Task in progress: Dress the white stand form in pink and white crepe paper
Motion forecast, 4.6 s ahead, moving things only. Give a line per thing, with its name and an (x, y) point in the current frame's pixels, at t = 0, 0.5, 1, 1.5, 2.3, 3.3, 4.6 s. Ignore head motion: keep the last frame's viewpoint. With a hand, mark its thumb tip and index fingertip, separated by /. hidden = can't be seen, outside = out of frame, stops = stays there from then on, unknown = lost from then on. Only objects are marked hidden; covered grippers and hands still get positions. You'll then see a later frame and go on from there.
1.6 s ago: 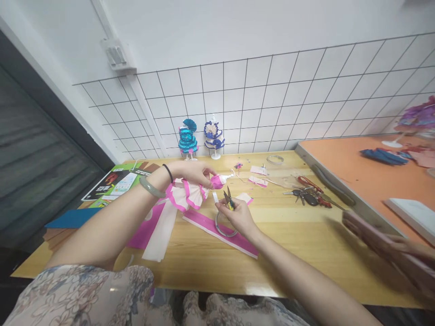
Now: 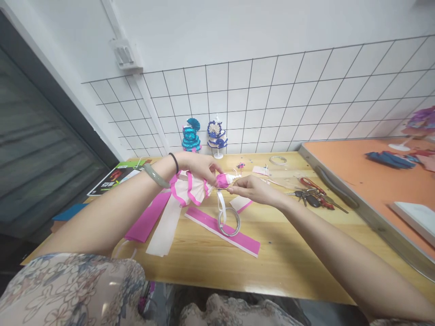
white stand form with pink and white dress: (197, 187) (197, 188) (196, 186) (204, 182) stops
black and yellow thread snips: (228, 188) (226, 188) (226, 192) (232, 198) (232, 211) (235, 212) (282, 211)
left hand: (217, 187)/(225, 181) (216, 186)/(224, 182) (214, 185)/(221, 183) (203, 174)/(215, 163) (206, 170)/(206, 164) (202, 176)/(199, 157) (229, 210)/(232, 211)
right hand: (228, 191)/(235, 199) (228, 191)/(240, 198) (228, 193)/(236, 200) (232, 197)/(237, 207) (232, 210)/(239, 221) (235, 212)/(242, 224) (278, 213)/(283, 209)

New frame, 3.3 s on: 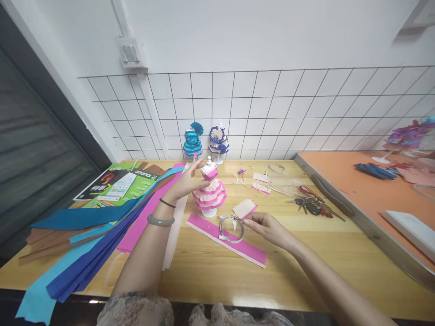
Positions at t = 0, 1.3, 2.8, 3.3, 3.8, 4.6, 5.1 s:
black and yellow thread snips: (243, 220) (286, 219) (288, 223) (305, 234) stops
thin roll of tape: (231, 229) (237, 232) stops
left hand: (210, 182)/(206, 162) (235, 218)/(238, 219) (218, 239)/(217, 229) (211, 233)/(212, 227) (202, 220)/(197, 208) (204, 202)/(183, 185) (199, 239)/(198, 224)
right hand: (244, 221)/(250, 232) (284, 221)/(286, 217) (283, 226)/(277, 219) (247, 240)/(246, 247) unknown

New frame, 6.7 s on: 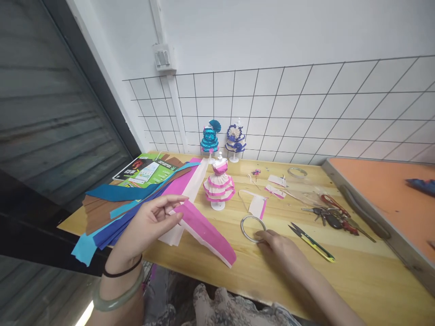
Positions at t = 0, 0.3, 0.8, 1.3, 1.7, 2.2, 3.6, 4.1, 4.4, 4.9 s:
white stand form with pink and white dress: (220, 183) (220, 183) (220, 183) (220, 182) (220, 182) (227, 181) stops
long pink crepe strip with white edge: (206, 232) (246, 228) (252, 221) (255, 212) (261, 214) (265, 222) (242, 200) (241, 200) (243, 201) (244, 198)
left hand: (184, 213)/(186, 199) (230, 209)/(236, 198) (220, 199)/(221, 189) (224, 177)/(217, 163) (225, 176)/(220, 167) (231, 176)/(230, 166) (234, 176)/(233, 156) (232, 175)/(230, 153) (230, 177)/(229, 153) (231, 179)/(230, 153)
right hand: (262, 241)/(256, 240) (261, 227)/(250, 216) (243, 212)/(244, 217) (252, 204)/(252, 211) (260, 207)/(259, 213) (259, 210)/(258, 216) (242, 195)/(240, 197) (237, 195)/(239, 198) (239, 194)/(240, 196) (238, 192)/(238, 191)

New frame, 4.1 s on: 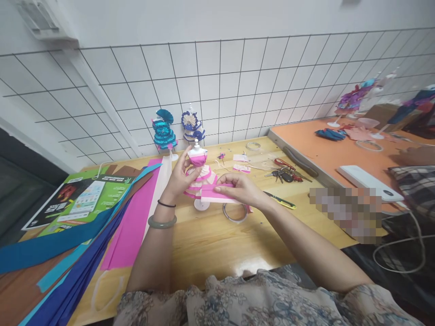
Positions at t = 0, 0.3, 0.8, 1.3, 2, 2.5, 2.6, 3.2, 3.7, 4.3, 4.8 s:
long pink crepe strip with white edge: (221, 194) (223, 194) (223, 190) (218, 186) (218, 185) stops
left hand: (202, 168)/(192, 145) (201, 171)/(192, 146) (203, 173)/(192, 145) (203, 173)/(197, 147) (204, 176)/(197, 146) (203, 174)/(197, 147) (203, 174)/(198, 147) (202, 174)/(198, 147) (202, 175)/(198, 147) (203, 174)/(199, 148) (204, 171)/(201, 150)
right hand: (215, 190)/(217, 191) (216, 187)/(217, 189) (215, 185)/(213, 183) (207, 176)/(212, 180) (208, 173)/(208, 176) (207, 173)/(209, 175) (207, 173)/(210, 174) (207, 173)/(210, 175) (208, 172)/(212, 175) stops

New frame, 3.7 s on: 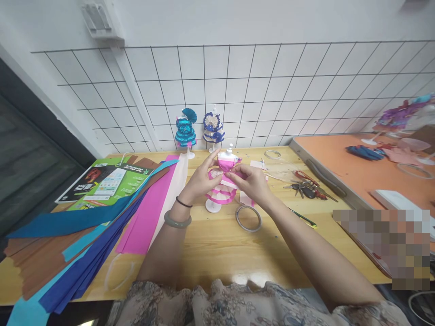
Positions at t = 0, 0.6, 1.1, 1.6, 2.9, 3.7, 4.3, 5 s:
white stand form with pink and white dress: (222, 180) (222, 181) (222, 182) (221, 182) (220, 182) (218, 183) (216, 185) (219, 190)
long pink crepe strip with white edge: (236, 187) (236, 186) (236, 187) (236, 187) (246, 195) (247, 193) (249, 200) (263, 208)
left hand: (222, 176)/(222, 149) (223, 176)/(223, 149) (226, 173)/(225, 152) (227, 174)/(225, 152) (223, 176)/(224, 153) (219, 176)/(218, 155) (209, 170)/(209, 149) (215, 191)/(203, 165)
right hand: (229, 175)/(231, 178) (230, 173)/(233, 177) (229, 175)/(234, 180) (231, 175)/(231, 179) (234, 180)/(236, 186) (233, 177)/(230, 151) (235, 187)/(227, 156) (242, 176)/(228, 161)

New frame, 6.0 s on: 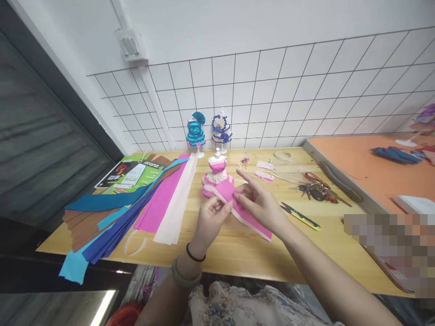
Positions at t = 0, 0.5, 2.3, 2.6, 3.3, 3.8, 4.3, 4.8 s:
white stand form with pink and white dress: (218, 177) (218, 177) (215, 178) (216, 164) (218, 160) stops
black and yellow thread snips: (300, 216) (300, 216) (300, 216) (300, 216) (294, 213) (290, 212) (255, 210) (239, 209)
long pink crepe strip with white edge: (239, 207) (236, 225) (191, 237) (193, 241) (203, 215) (214, 205) (214, 205) (208, 199)
left hand: (233, 203)/(234, 196) (211, 199)/(212, 200) (179, 226)/(179, 222) (180, 229)/(181, 226) (195, 204)/(196, 203) (212, 200)/(208, 197) (211, 198)/(211, 195) (207, 197)/(209, 197)
right hand: (235, 194)/(236, 170) (246, 228)/(241, 230) (214, 192)/(211, 177) (217, 178)/(216, 170) (241, 183)/(239, 179) (301, 224)/(294, 213) (249, 220)/(248, 207) (229, 223)/(236, 223)

